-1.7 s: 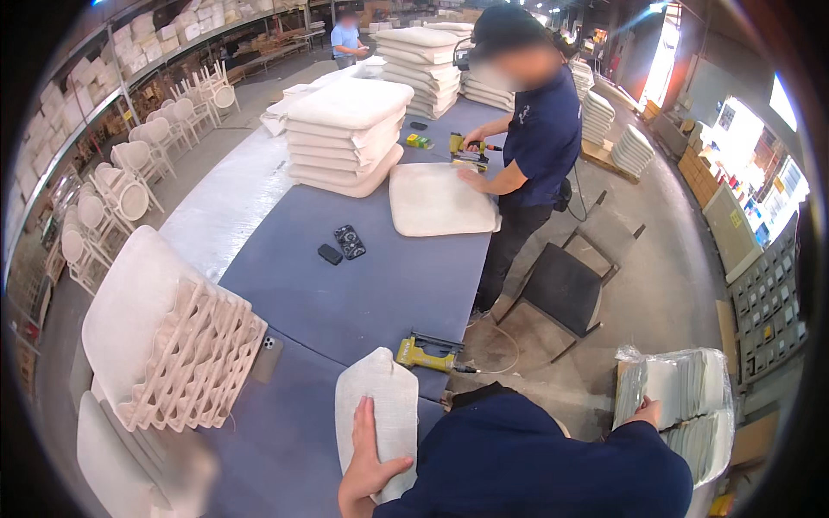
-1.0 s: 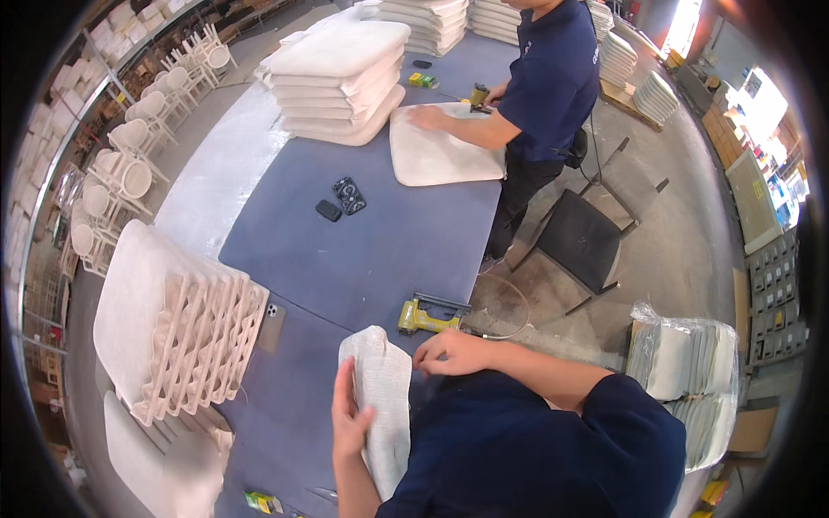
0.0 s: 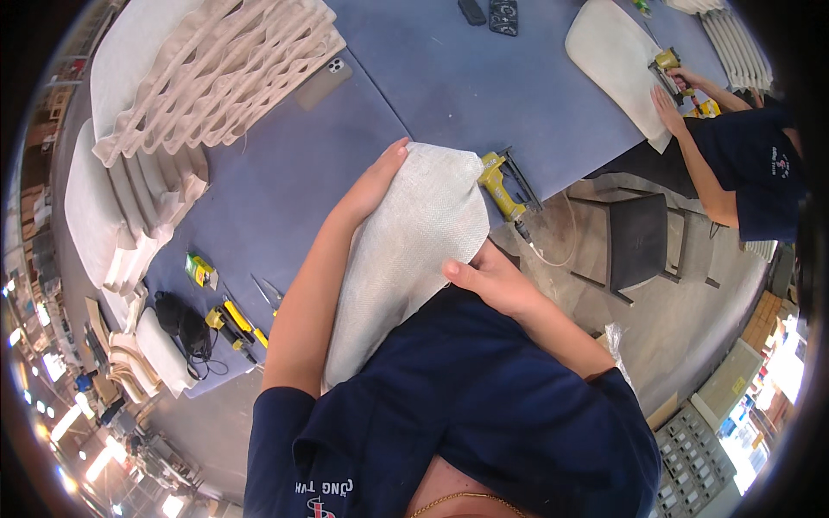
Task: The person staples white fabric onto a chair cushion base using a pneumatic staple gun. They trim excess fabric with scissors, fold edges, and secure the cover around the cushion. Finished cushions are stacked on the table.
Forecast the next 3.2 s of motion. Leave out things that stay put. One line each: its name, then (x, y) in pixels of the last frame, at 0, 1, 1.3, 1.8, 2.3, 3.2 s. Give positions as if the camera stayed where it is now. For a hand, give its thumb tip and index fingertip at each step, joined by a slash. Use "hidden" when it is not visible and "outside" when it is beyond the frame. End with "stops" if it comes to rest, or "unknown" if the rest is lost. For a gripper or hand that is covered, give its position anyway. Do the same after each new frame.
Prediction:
white fabric-covered seat cushion: (408, 253) (356, 253) (317, 223) (296, 202) (306, 208) (310, 218)
yellow pneumatic staple gun: (503, 185) (503, 185) (503, 185) (503, 185) (503, 185) (455, 185)
left hand: (405, 146)/(407, 140) (290, 190)/(284, 172) (253, 178)/(255, 162) (286, 165)/(294, 153) (275, 163)/(276, 157) (315, 179)/(304, 164)
right hand: (436, 267)/(429, 222) (381, 246)/(376, 238) (328, 218)/(343, 236) (293, 184)/(309, 199) (341, 171)/(335, 173) (446, 180)/(451, 176)

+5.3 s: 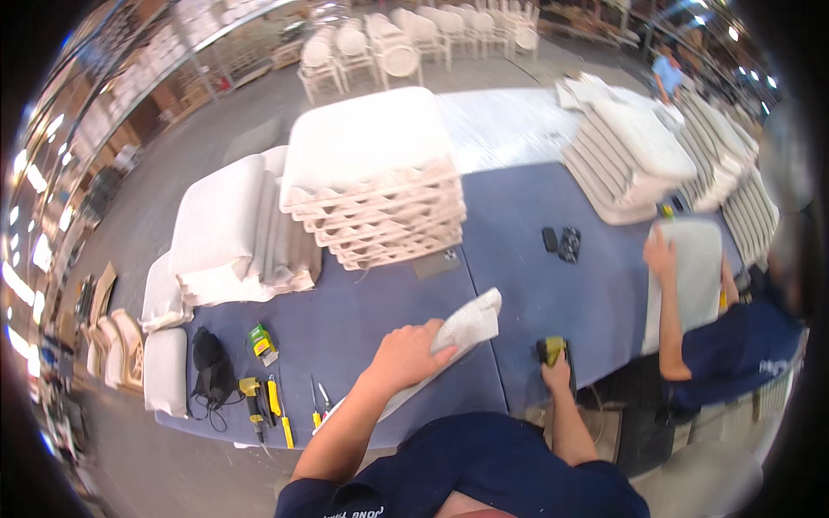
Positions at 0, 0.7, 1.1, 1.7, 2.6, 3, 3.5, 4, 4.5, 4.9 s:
white fabric-covered seat cushion: (421, 363) (433, 391) (439, 385) (513, 320) (525, 349) (521, 345) (498, 305) (492, 298) stops
left hand: (453, 349)/(437, 328) (346, 436)/(341, 415) (376, 430)/(380, 407) (477, 408)/(470, 361) (460, 400)/(457, 367) (456, 400)/(455, 364) (409, 321)/(420, 292) (451, 268)/(441, 271) (457, 311)/(436, 314) (462, 309)/(435, 310)
right hand: (537, 364)/(558, 344) (528, 335)/(522, 332) (530, 303)/(506, 312) (515, 363)/(521, 343) (501, 401)/(483, 393) (494, 368)/(483, 372) (461, 322)/(464, 350) (445, 326)/(449, 348) (452, 315)/(447, 325) (456, 310)/(458, 330)

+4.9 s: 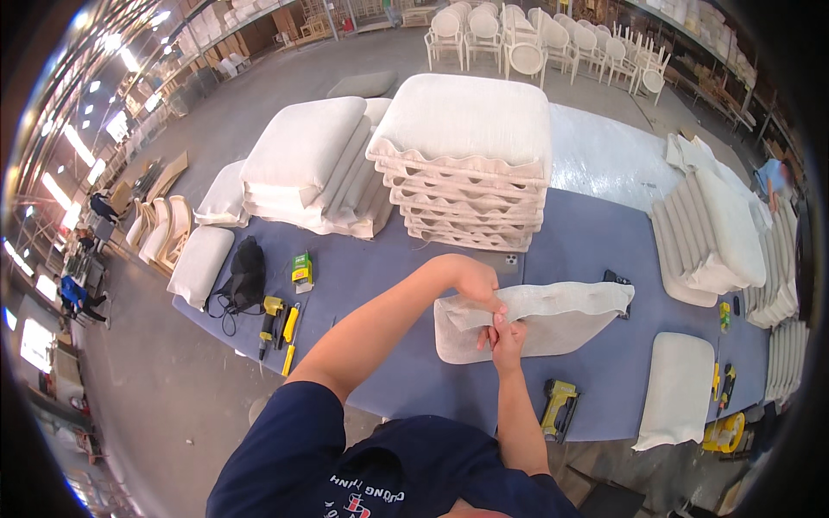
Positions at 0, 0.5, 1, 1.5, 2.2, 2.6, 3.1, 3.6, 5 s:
white fabric-covered seat cushion: (531, 320) (520, 315) (530, 311) (539, 312) (538, 317) (536, 312) (536, 309) (521, 325) (428, 362)
yellow pneumatic staple gun: (558, 408) (560, 406) (566, 397) (517, 338) (502, 345) (499, 342) (500, 333) (554, 386) (571, 401)
left hand: (502, 315)/(478, 305) (500, 298)/(481, 286) (498, 298)/(480, 284) (481, 306)/(475, 293) (472, 306)/(473, 289) (471, 304)/(473, 293) (471, 302)/(474, 291) (473, 331)/(466, 312) (292, 271)/(319, 288)
right hand: (496, 314)/(490, 334) (545, 391)/(551, 378) (549, 396)/(564, 389) (483, 355)/(500, 334) (472, 361)/(493, 339) (475, 363)/(493, 336) (473, 349)/(489, 327) (545, 398)/(562, 386) (503, 433)/(514, 401)

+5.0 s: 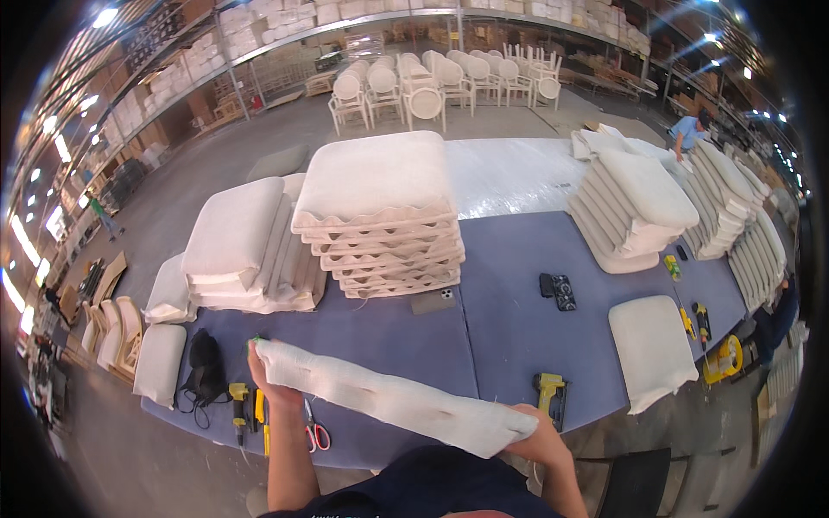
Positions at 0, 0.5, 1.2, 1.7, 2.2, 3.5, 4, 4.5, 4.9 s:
white fabric-covered seat cushion: (392, 399) (395, 399) (376, 401) (381, 388) (374, 394) (382, 402) (384, 392) (393, 397) (393, 397)
left hand: (249, 345)/(277, 356) (384, 378)/(386, 377) (327, 355)/(338, 359) (138, 95)/(82, 56) (201, 14)/outside (288, 318)/(319, 324) (418, 324)/(407, 312) (385, 453)/(388, 432) (385, 437)/(385, 422)
right hand: (488, 442)/(485, 411) (523, 399)/(522, 393) (428, 447)/(423, 400) (432, 429)/(436, 384) (422, 446)/(428, 399) (432, 470)/(446, 431) (459, 457)/(466, 446) (471, 451)/(479, 449) (470, 442)/(478, 438)

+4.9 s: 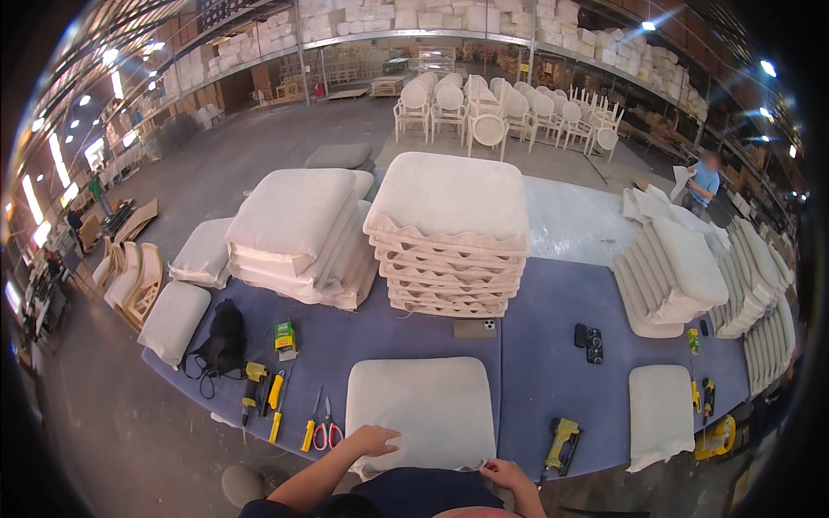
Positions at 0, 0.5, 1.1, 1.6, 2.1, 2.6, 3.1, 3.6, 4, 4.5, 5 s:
left hand: (397, 449)/(399, 435) (393, 323)/(393, 281) (410, 185)/(400, 130) (391, 462)/(390, 451) (383, 492)/(389, 484) (388, 484)/(389, 481) (356, 483)/(358, 479) (370, 461)/(371, 458) (436, 340)/(467, 283) (415, 363)/(434, 315) (404, 465)/(404, 466)
right hand: (478, 469)/(484, 466) (500, 495)/(501, 495) (495, 491)/(496, 491) (494, 491)/(495, 493) (474, 498)/(480, 496) (472, 493)/(478, 491) (475, 488)/(474, 486) (478, 489)/(477, 487) (419, 327)/(422, 322) (367, 266)/(377, 263) (439, 466)/(439, 467)

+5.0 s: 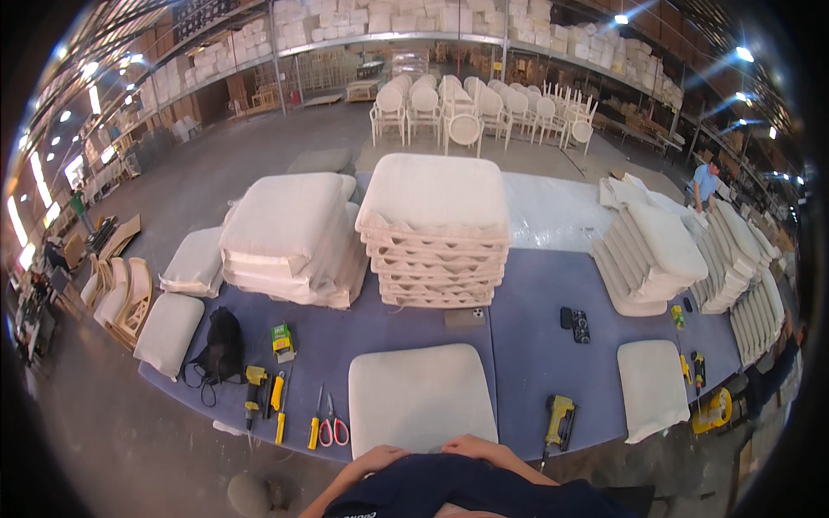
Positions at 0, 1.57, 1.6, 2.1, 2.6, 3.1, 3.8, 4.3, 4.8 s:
white fabric-covered seat cushion: (422, 399) (422, 399) (422, 399) (422, 399) (422, 399) (422, 399) (439, 417) (397, 415) (381, 416)
left hand: (409, 453)/(409, 455) (403, 492)/(408, 489) (403, 496)/(408, 493) (410, 513)/(413, 509) (427, 513)/(424, 515) (373, 446)/(368, 438) (372, 448)/(373, 444) (373, 395)/(380, 387) (324, 404)/(339, 377)
right hand: (443, 451)/(442, 453) (470, 488)/(468, 485) (471, 490)/(469, 487) (479, 501)/(479, 500) outside/(462, 517) (500, 447)/(499, 442) (512, 396)/(477, 397) (425, 360)/(394, 368) (401, 380)/(381, 368)

